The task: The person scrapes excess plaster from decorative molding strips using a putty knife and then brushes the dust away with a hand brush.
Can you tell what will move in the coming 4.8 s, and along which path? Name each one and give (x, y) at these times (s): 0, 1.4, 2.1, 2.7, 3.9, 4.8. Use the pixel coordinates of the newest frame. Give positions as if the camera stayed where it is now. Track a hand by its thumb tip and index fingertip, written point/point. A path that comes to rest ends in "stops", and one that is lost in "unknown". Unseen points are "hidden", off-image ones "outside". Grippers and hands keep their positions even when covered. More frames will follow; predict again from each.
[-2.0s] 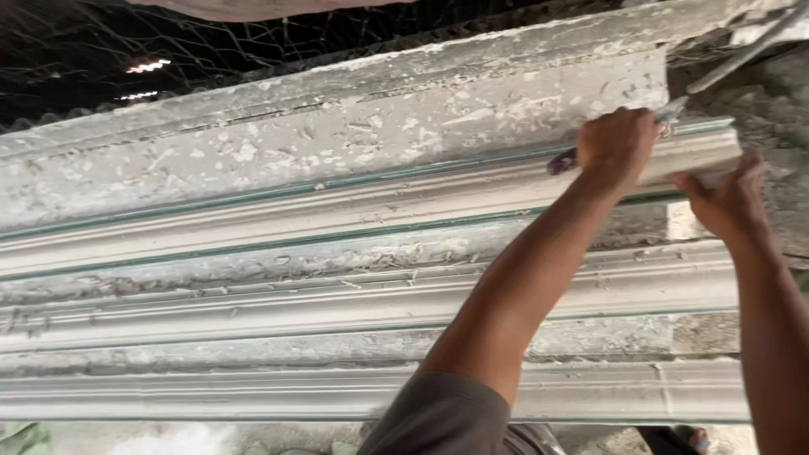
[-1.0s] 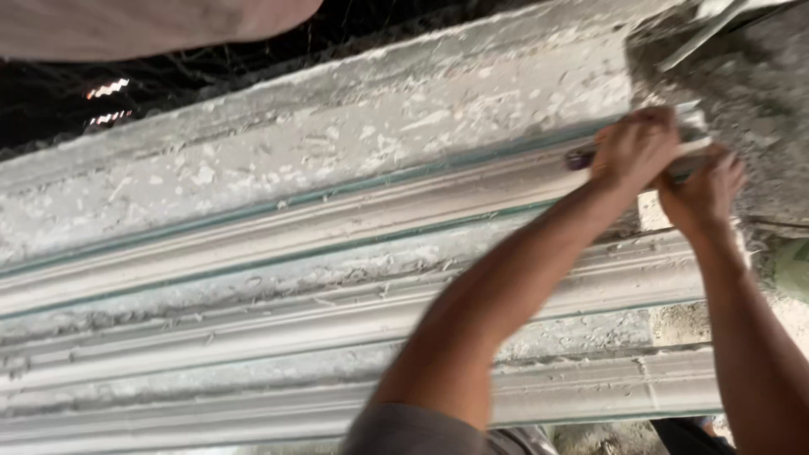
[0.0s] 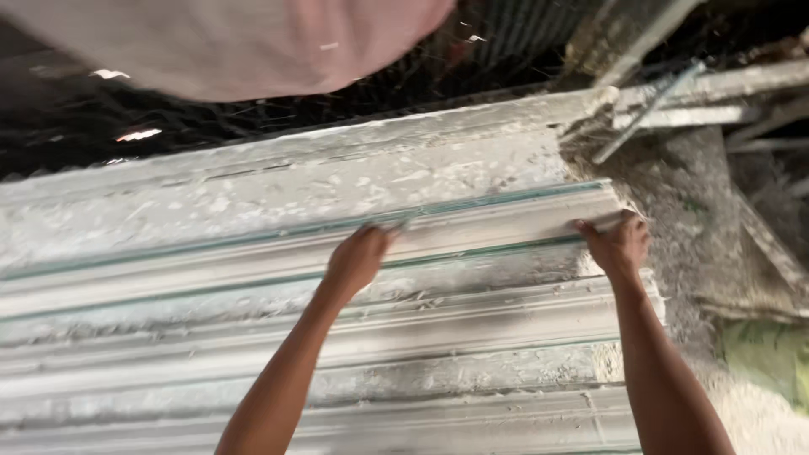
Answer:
putty knife with purple and yellow handle: (377, 238) outside outside outside outside outside
left hand: (389, 244)/(389, 246) outside outside outside outside outside
right hand: (579, 227)/(625, 218) outside outside outside outside outside

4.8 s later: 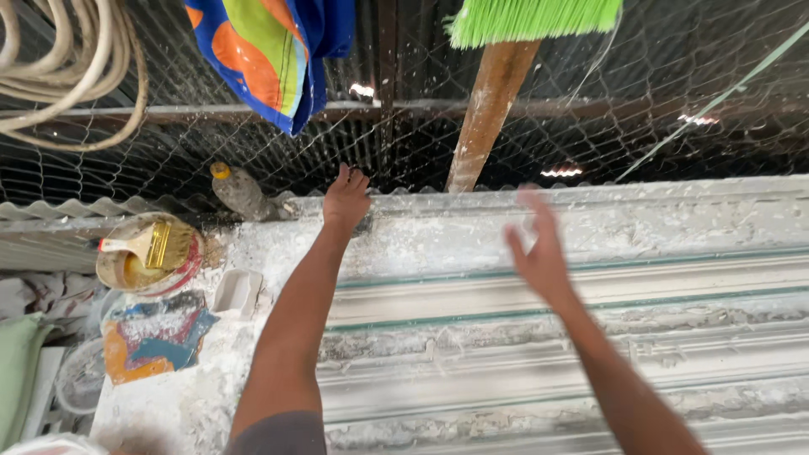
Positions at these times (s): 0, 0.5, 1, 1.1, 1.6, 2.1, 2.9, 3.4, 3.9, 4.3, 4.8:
green hand brush: (536, 15) (573, 37) (433, 354) (407, 347) (297, 286) (292, 264) (509, 246) (626, 231) (273, 331) (379, 301) (411, 310)
left hand: (348, 222)/(354, 214) (345, 260)/(349, 237) (416, 368)/(418, 337) (397, 356)/(393, 346) (297, 288)/(296, 304) (305, 271)/(285, 258) (514, 243)/(506, 236) (633, 234)/(629, 207) (305, 324)/(291, 325) (385, 312)/(364, 290) (412, 326)/(400, 300)
right hand: (512, 234)/(519, 205) (611, 55)/(607, 60) (446, 320)/(432, 317) (447, 327)/(440, 302) (531, 319)/(566, 290) (528, 319)/(567, 288) (544, 324)/(563, 294) (604, 313)/(631, 281) (608, 310)/(640, 278) (592, 319)/(605, 293) (572, 336)/(570, 339)

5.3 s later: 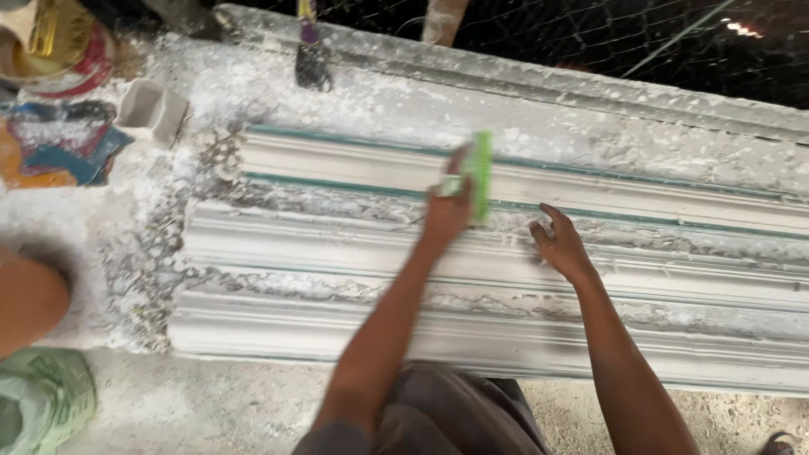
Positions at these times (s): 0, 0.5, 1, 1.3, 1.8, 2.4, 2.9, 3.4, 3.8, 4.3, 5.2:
green hand brush: (473, 179) (521, 196) (473, 204) (627, 195) (690, 207) (707, 172) (751, 135) (669, 149) outside outside (748, 208)
left hand: (463, 187)/(461, 155) (516, 208)/(505, 185) (487, 195)/(464, 188) (630, 196)/(599, 178) (682, 204)/(655, 184) (706, 167)/(689, 187) (751, 150)/(739, 131) (673, 153)/(660, 160) outside outside (751, 221)/(730, 201)
right hand: (535, 231)/(544, 214) (637, 226)/(635, 215) (717, 220)/(712, 208) (714, 212)/(706, 202) (737, 189)/(725, 184) (725, 219)/(764, 199) (712, 223)/(765, 200) (697, 220)/(743, 199) (806, 249)/outside outside outside

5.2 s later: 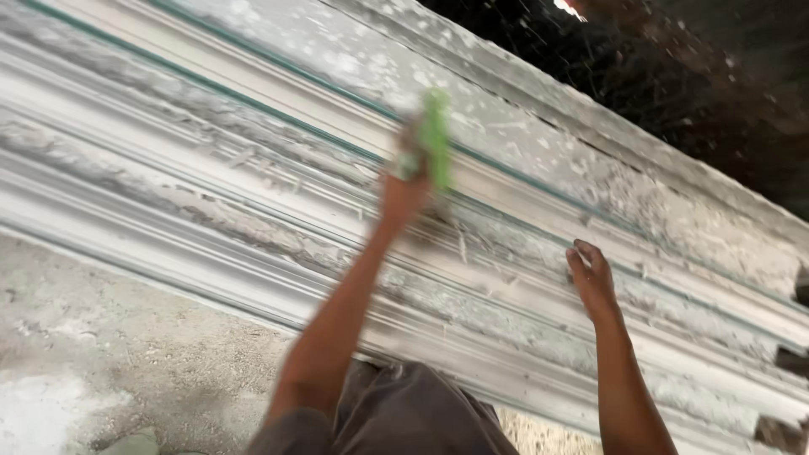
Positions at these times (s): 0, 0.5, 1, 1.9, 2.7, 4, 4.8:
green hand brush: (430, 143) (579, 233) (703, 280) (541, 193) (644, 237) (771, 265) (755, 263)
left hand: (428, 158)/(414, 129) (570, 226)/(564, 197) (690, 295)/(709, 263) (562, 235)/(534, 218) (656, 233)/(627, 220) (768, 260)/(760, 238) (738, 287)/(735, 265)
right hand: (570, 258)/(580, 252) (617, 283)/(626, 268) (710, 293)/(715, 275) (748, 339)/(732, 327) outside outside (797, 340)/outside

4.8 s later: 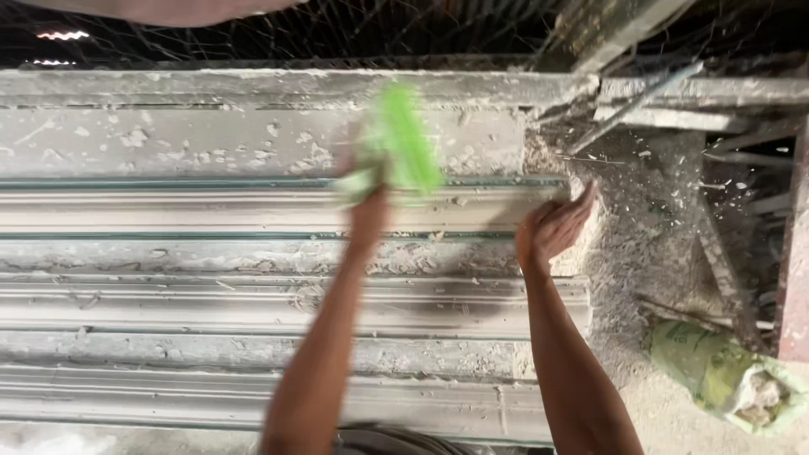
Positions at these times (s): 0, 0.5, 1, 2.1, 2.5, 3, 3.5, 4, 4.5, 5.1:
green hand brush: (396, 145) (560, 181) (434, 229) (431, 282) (127, 435) outside outside outside outside outside
left hand: (379, 190)/(370, 161) (535, 192)/(525, 149) (440, 265)/(439, 253) (422, 305)/(404, 261) outside/(97, 436) outside outside outside outside outside
right hand: (558, 211)/(593, 188) (656, 185)/(659, 175) (596, 217)/(576, 206) (566, 275)/(555, 241) outside/(207, 433) outside outside outside outside outside

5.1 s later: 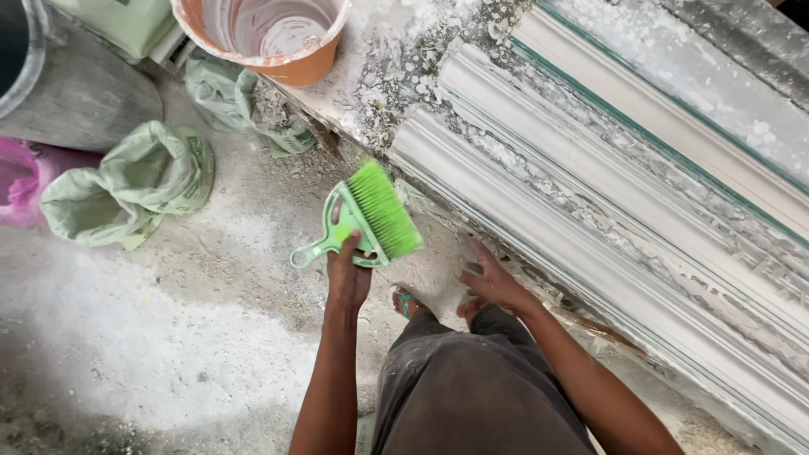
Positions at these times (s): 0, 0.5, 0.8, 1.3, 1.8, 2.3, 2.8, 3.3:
green hand brush: (362, 221) (599, 154) outside outside outside hidden hidden hidden
left hand: (362, 234)/(355, 226) (575, 193)/(568, 165) (778, 78)/(773, 72) outside outside (631, 206)/(663, 175) (598, 153)/(613, 129) (517, 10)/outside
right hand: (458, 272)/(468, 254) (591, 192)/(583, 183) (775, 171)/(777, 146) (808, 189)/(785, 175) (739, 161)/(722, 158) (671, 138)/(625, 123) (648, 93)/(625, 69) (600, 97)/(605, 86)

